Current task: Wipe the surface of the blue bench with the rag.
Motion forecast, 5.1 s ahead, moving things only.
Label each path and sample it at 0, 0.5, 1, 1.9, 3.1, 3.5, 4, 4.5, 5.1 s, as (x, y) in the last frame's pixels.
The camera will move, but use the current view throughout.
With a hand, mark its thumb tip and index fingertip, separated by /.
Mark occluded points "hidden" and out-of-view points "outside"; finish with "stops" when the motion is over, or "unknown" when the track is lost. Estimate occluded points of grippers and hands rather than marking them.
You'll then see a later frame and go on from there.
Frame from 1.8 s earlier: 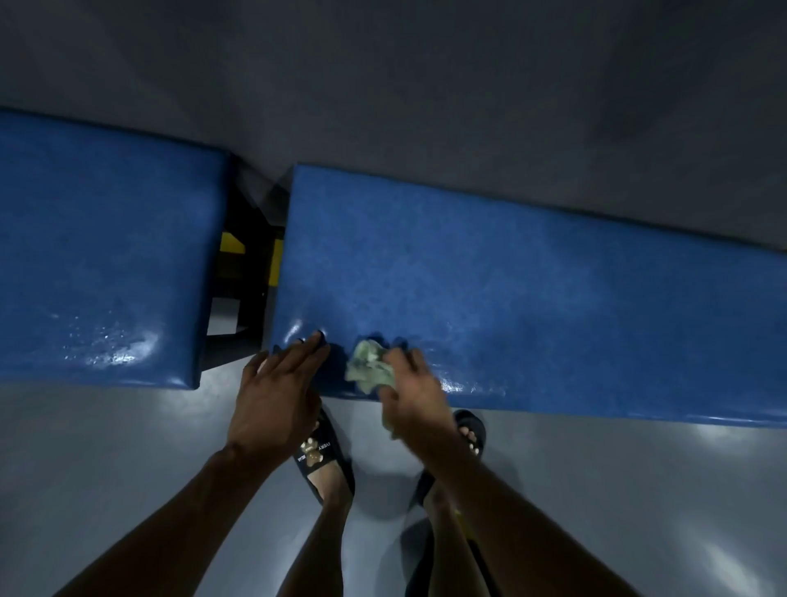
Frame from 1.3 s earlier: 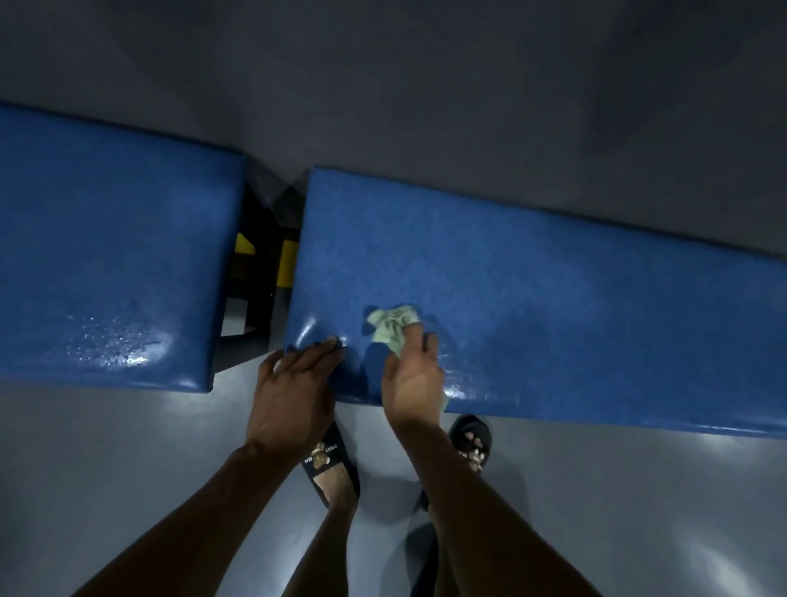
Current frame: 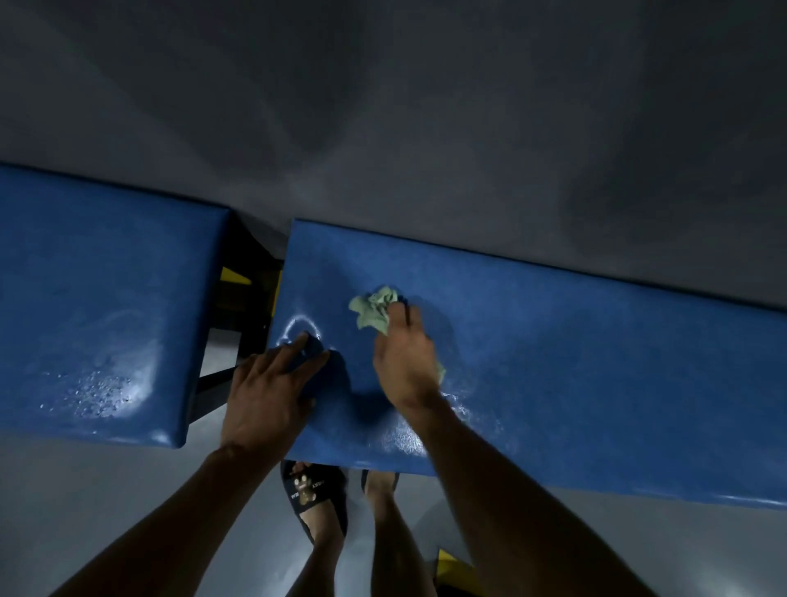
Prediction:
light green rag: (376, 310) (427, 261) (547, 273) (402, 255) (381, 243) (280, 277) (276, 302) (275, 323) (397, 309)
left hand: (306, 411)/(321, 355) (312, 416)/(325, 357) (309, 420)/(322, 360) (314, 427)/(324, 367) (236, 370)/(250, 329) (228, 374)/(245, 339) (213, 386)/(231, 351) (211, 392)/(231, 362) (224, 396)/(250, 360)
right hand: (387, 332)/(391, 306) (430, 285)/(441, 262) (546, 292)/(557, 276) (405, 280)/(410, 255) (372, 252)/(384, 244) (313, 293)/(290, 268) (312, 304)/(272, 279) (297, 315)/(278, 299) (412, 334)/(410, 291)

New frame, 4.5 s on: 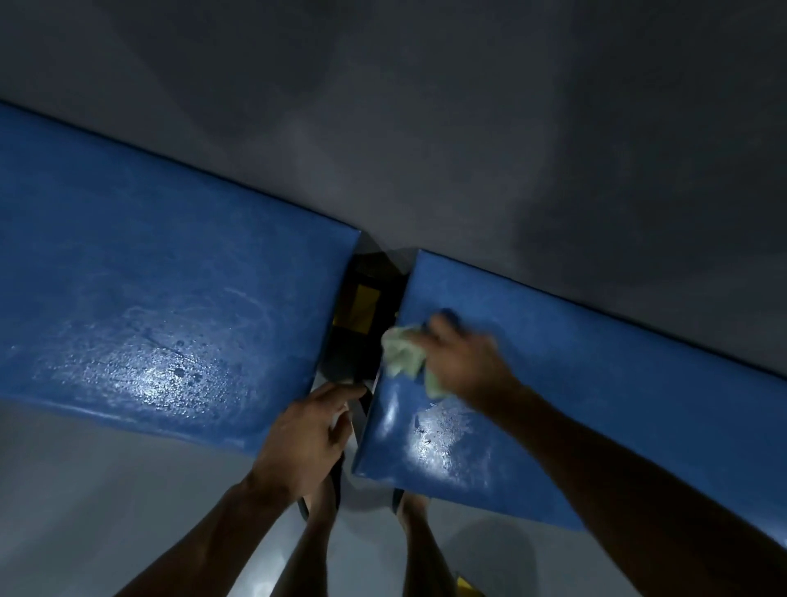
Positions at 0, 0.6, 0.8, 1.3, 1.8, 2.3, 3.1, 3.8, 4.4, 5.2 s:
light green rag: (406, 353) (520, 355) (491, 357) (568, 422) (576, 463) (515, 484) (551, 445) (389, 360) (385, 340) (487, 296)
left hand: (344, 415)/(365, 388) (357, 421)/(380, 387) (355, 427)/(377, 391) (361, 435)/(381, 401) (370, 451)/(400, 417) (361, 475)/(390, 439) (322, 482)/(348, 451) (258, 465)/(287, 438) (261, 442)/(295, 420) (279, 401)/(318, 379)
right hand: (431, 349)/(410, 330) (537, 383)/(534, 340) (472, 384)/(495, 350) (582, 438)/(595, 402) (587, 481)/(594, 436) (521, 501)/(526, 451) (562, 456)/(568, 422) (409, 372)/(398, 345) (405, 345)/(394, 331) (499, 320)/(501, 288)

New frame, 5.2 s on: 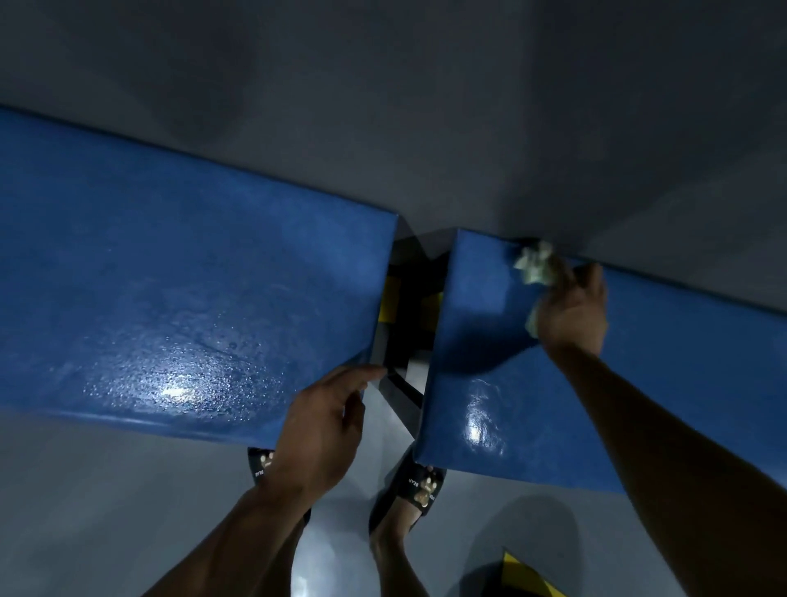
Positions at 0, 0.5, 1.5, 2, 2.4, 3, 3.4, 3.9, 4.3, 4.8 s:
light green rag: (536, 270) (437, 404) (427, 491) (391, 445) (336, 387) (308, 391) (298, 422) (190, 428) (329, 407) (367, 338)
left hand: (349, 394)/(384, 368) (319, 407)/(351, 383) (298, 477)/(332, 456) (205, 492)/(248, 450) (73, 451)/(119, 411) (39, 419)/(86, 389) (25, 404)/(83, 372) (65, 386)/(119, 355) (117, 375)/(162, 342) (117, 381)/(173, 337)
right hand: (553, 292)/(550, 260) (428, 449)/(401, 417) (443, 495)/(429, 483) (396, 451)/(397, 447) (326, 411)/(334, 410) (298, 424)/(312, 404) (307, 423)/(323, 408) (206, 451)/(216, 419) (313, 436)/(331, 420) (361, 367)/(383, 354)

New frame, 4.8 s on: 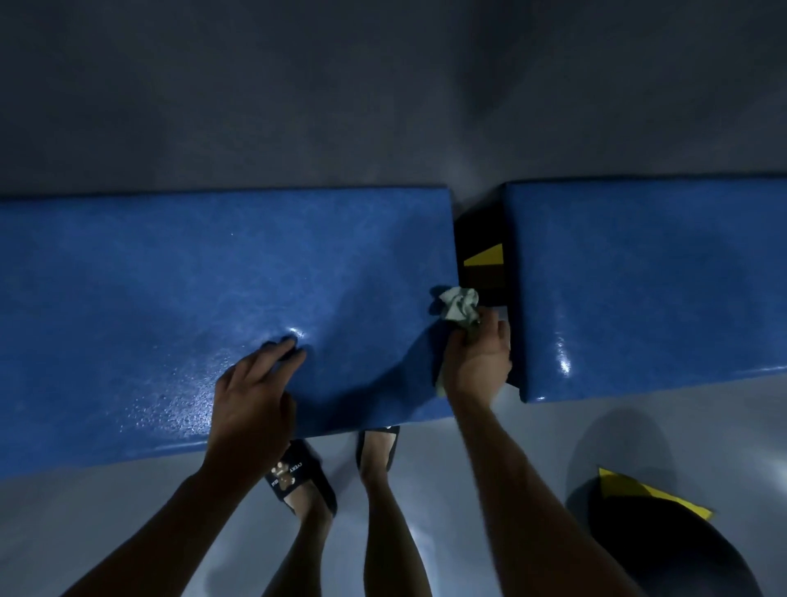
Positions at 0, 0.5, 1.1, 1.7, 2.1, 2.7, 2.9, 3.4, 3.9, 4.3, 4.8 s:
light green rag: (460, 308) (461, 293) (434, 231) (442, 194) (313, 210) (317, 203) (410, 191) (189, 198) (154, 200) (299, 192) (156, 203)
left hand: (279, 399)/(303, 352) (283, 398)/(302, 354) (272, 393)/(301, 353) (269, 389)/(303, 346) (268, 390)/(302, 348) (262, 396)/(301, 354) (247, 379)/(288, 343) (88, 374)/(127, 316) (86, 373)/(114, 325) (79, 375)/(117, 325) (80, 375)/(116, 325)
right hand: (463, 334)/(478, 318) (473, 308)/(480, 289) (448, 247)/(458, 226) (453, 211)/(459, 188) (339, 216)/(328, 207) (333, 221)/(332, 201) (418, 202)/(428, 186) (204, 216)/(203, 193) (160, 219)/(174, 204) (290, 205)/(322, 194) (181, 222)/(180, 199)

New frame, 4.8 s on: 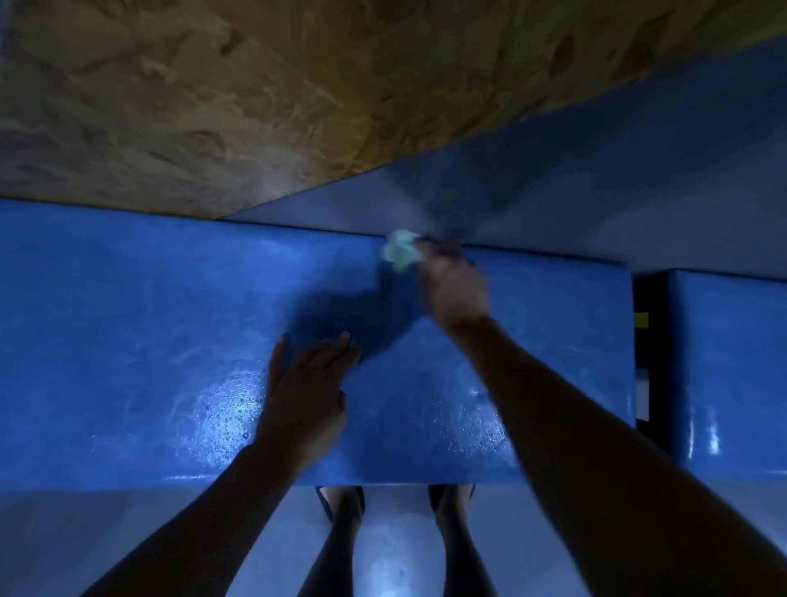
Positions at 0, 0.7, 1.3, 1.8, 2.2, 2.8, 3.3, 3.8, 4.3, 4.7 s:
light green rag: (402, 251) (533, 279) (553, 318) (481, 346) (393, 379) (422, 419) (541, 433) (588, 467) (372, 458) (417, 423)
left hand: (330, 402)/(352, 357) (332, 402)/(354, 357) (337, 407)/(357, 358) (337, 403)/(357, 359) (340, 405)/(360, 352) (354, 487)/(369, 419) (334, 505)/(349, 438) (322, 510)/(342, 444) (233, 518)/(260, 446) (168, 518)/(197, 454)
right hand: (424, 272)/(422, 250) (538, 292)/(543, 280) (564, 341)/(565, 322) (499, 366)/(487, 342) (401, 406)/(396, 374) (423, 455)/(426, 421) (526, 460)/(546, 432) (592, 477)/(597, 450) (372, 472)/(376, 428) (406, 452)/(429, 423)

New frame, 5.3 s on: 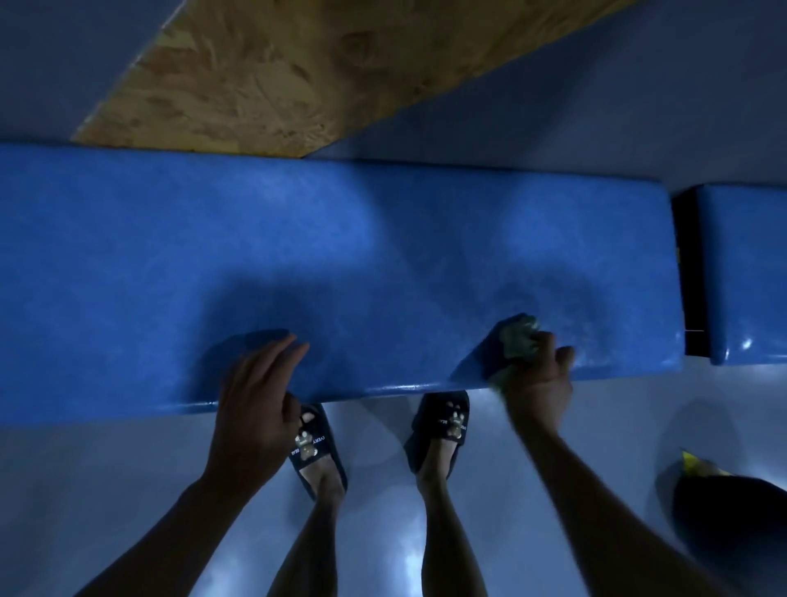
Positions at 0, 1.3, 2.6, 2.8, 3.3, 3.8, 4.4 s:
light green rag: (519, 341) (548, 261) (504, 178) (376, 174) (513, 185) (487, 184) (231, 194)
left hand: (284, 397)/(300, 347) (299, 341)/(312, 294) (335, 328)/(328, 273) (335, 330)/(328, 273) (336, 330)/(329, 273) (333, 331)/(329, 276) (213, 295)/(205, 244)
right hand: (522, 364)/(532, 344) (543, 278)/(559, 261) (517, 187)/(518, 167) (391, 195)/(390, 167) (516, 202)/(524, 171) (504, 201)/(497, 168) (263, 214)/(253, 185)

